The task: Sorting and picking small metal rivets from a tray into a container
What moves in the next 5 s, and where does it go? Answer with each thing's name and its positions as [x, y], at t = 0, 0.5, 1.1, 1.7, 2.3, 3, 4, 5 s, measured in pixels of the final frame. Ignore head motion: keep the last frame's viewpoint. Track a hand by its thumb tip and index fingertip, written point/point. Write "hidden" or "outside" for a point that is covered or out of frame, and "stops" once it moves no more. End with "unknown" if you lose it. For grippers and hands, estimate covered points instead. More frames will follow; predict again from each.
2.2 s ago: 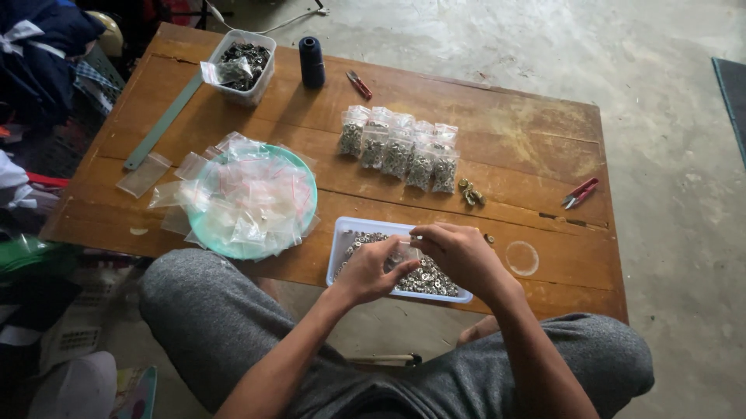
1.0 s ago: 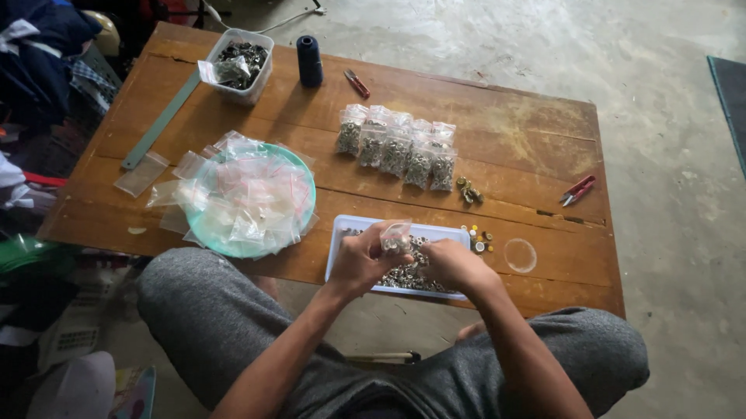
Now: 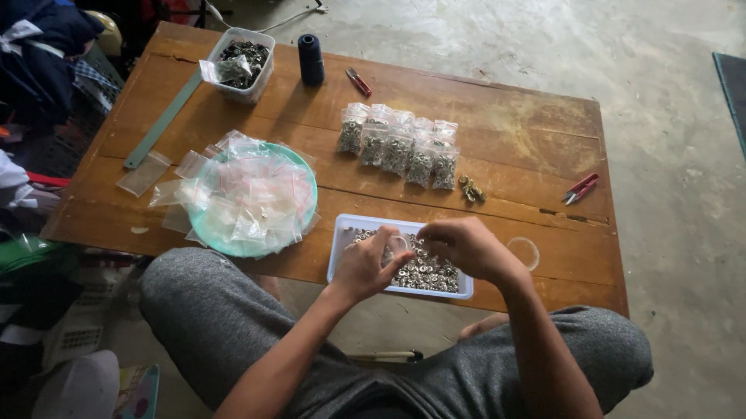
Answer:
small clear zip bag of rivets: [394, 249] [396, 251] [399, 252] [395, 247] [381, 230] [393, 247] [397, 249] [381, 232]
left hand: [411, 256]/[397, 239] [412, 258]/[399, 239] [415, 261]/[403, 241] [409, 262]/[399, 235] [404, 241]/[393, 214] [409, 248]/[391, 251] [415, 256]/[405, 245] [402, 242]/[388, 216]
right hand: [428, 247]/[422, 241] [422, 243]/[413, 232] [419, 245]/[410, 230] [434, 228]/[422, 219] [398, 272]/[390, 266] [418, 235]/[411, 222] [414, 231]/[407, 222] [415, 263]/[420, 252]

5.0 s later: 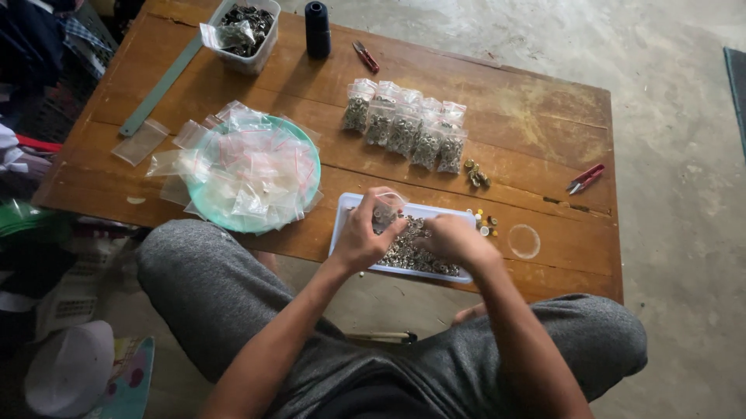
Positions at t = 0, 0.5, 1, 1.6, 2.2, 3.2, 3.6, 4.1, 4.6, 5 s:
small clear zip bag of rivets: [388, 211] [396, 217] [404, 229] [407, 232] [409, 234] [408, 233] [405, 232] [388, 208] [392, 214] [395, 218]
left hand: [409, 221]/[397, 195] [413, 228]/[406, 210] [421, 235]/[412, 230] [424, 239]/[415, 229] [424, 243]/[416, 231] [425, 243]/[417, 230] [423, 238]/[413, 228] [404, 220]/[396, 196] [413, 226]/[407, 206] [418, 226]/[411, 209]
right hand: [419, 245]/[424, 233] [431, 241]/[425, 239] [432, 219]/[427, 208] [428, 222]/[420, 215] [431, 223]/[421, 216] [430, 219]/[418, 207] [450, 213]/[439, 203] [441, 252]/[434, 243] [415, 265]/[412, 255] [433, 253]/[432, 256]

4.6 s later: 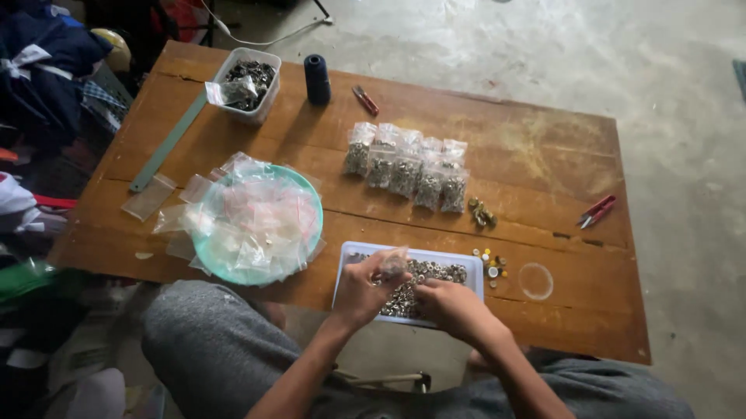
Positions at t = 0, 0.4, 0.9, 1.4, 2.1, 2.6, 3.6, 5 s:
small clear zip bag of rivets: [392, 264] [394, 268] [394, 267] [396, 270] [402, 274] [407, 280] [404, 274] [410, 289]
left hand: [414, 277]/[407, 256] [419, 277]/[411, 259] [412, 272]/[404, 249] [411, 273]/[405, 266] [414, 279]/[410, 267] [422, 287]/[415, 273] [412, 289]/[410, 260] [424, 295]/[417, 283]
right hand: [420, 310]/[417, 300] [439, 297]/[437, 300] [443, 296]/[436, 291] [411, 296]/[407, 285] [428, 293]/[426, 285] [426, 278]/[427, 271] [432, 270]/[432, 260] [429, 275]/[430, 271]

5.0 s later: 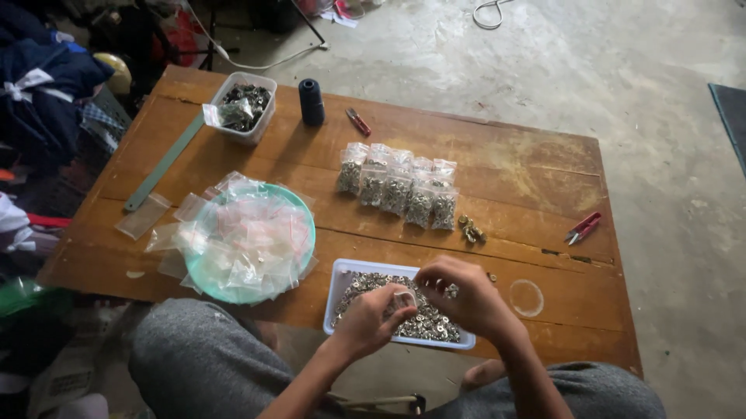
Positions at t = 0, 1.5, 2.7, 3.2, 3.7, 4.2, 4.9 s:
small clear zip bag of rivets: [401, 304] [392, 294] [402, 307] [400, 299] [396, 288] [391, 292] [397, 294]
left hand: [415, 309]/[408, 297] [407, 306]/[403, 281] [417, 315]/[406, 297] [413, 312]/[405, 292] [411, 306]/[400, 274] [409, 300]/[405, 279] [413, 307]/[407, 289]
right hand: [418, 289]/[419, 285] [428, 314]/[427, 316] [407, 298]/[416, 292] [419, 290]/[422, 281] [415, 320]/[404, 314] [421, 316]/[414, 315] [433, 304]/[434, 307]

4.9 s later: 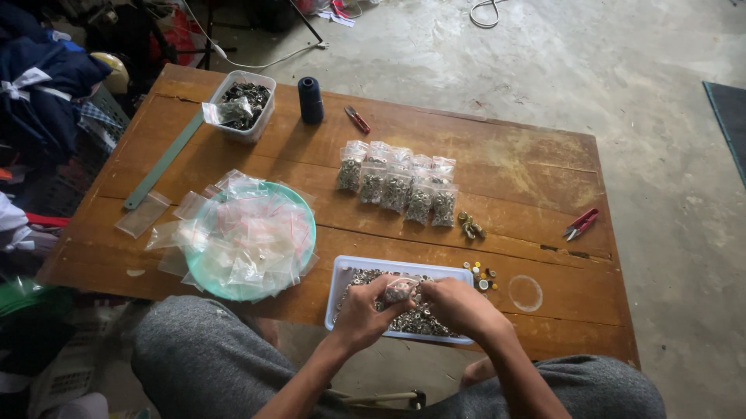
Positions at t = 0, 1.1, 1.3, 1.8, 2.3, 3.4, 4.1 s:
small clear zip bag of rivets: [397, 292] [383, 298] [390, 303] [397, 311] [396, 312] [392, 309] [387, 294]
left hand: [414, 305]/[407, 287] [402, 296]/[394, 289] [409, 304]/[407, 290] [409, 313]/[416, 299] [409, 314]/[416, 299] [410, 304]/[408, 296] [411, 300]/[399, 284]
right hand: [433, 302]/[434, 305] [409, 292]/[412, 285] [406, 294]/[409, 289] [416, 300]/[416, 295] [416, 297]/[413, 294] [415, 302]/[408, 302] [415, 279]/[413, 273]

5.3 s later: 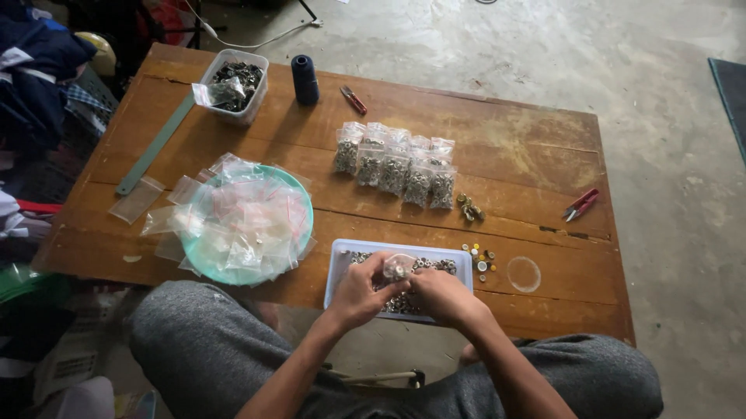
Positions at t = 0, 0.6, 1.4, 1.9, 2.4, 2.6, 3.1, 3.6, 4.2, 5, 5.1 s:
small clear zip bag of rivets: [396, 270] [390, 272] [394, 275] [396, 280] [395, 287] [395, 288] [395, 281] [399, 286] [404, 297] [391, 279] [394, 282]
left hand: [411, 282]/[404, 258] [414, 285]/[405, 256] [412, 283]/[403, 274] [414, 287]/[402, 282] [415, 295]/[406, 283] [416, 295]/[409, 285] [415, 291]/[397, 288] [417, 294]/[401, 286] [422, 309]/[411, 292] [405, 278]/[403, 279] [411, 284]/[404, 280]
right hand: [418, 304]/[410, 287] [431, 300]/[425, 297] [419, 277]/[418, 274] [409, 266]/[407, 261] [397, 274]/[409, 269] [396, 274]/[413, 270] [401, 272]/[406, 264] [409, 276]/[414, 271] [411, 290]/[414, 282] [420, 301]/[421, 294] [421, 298]/[422, 295]

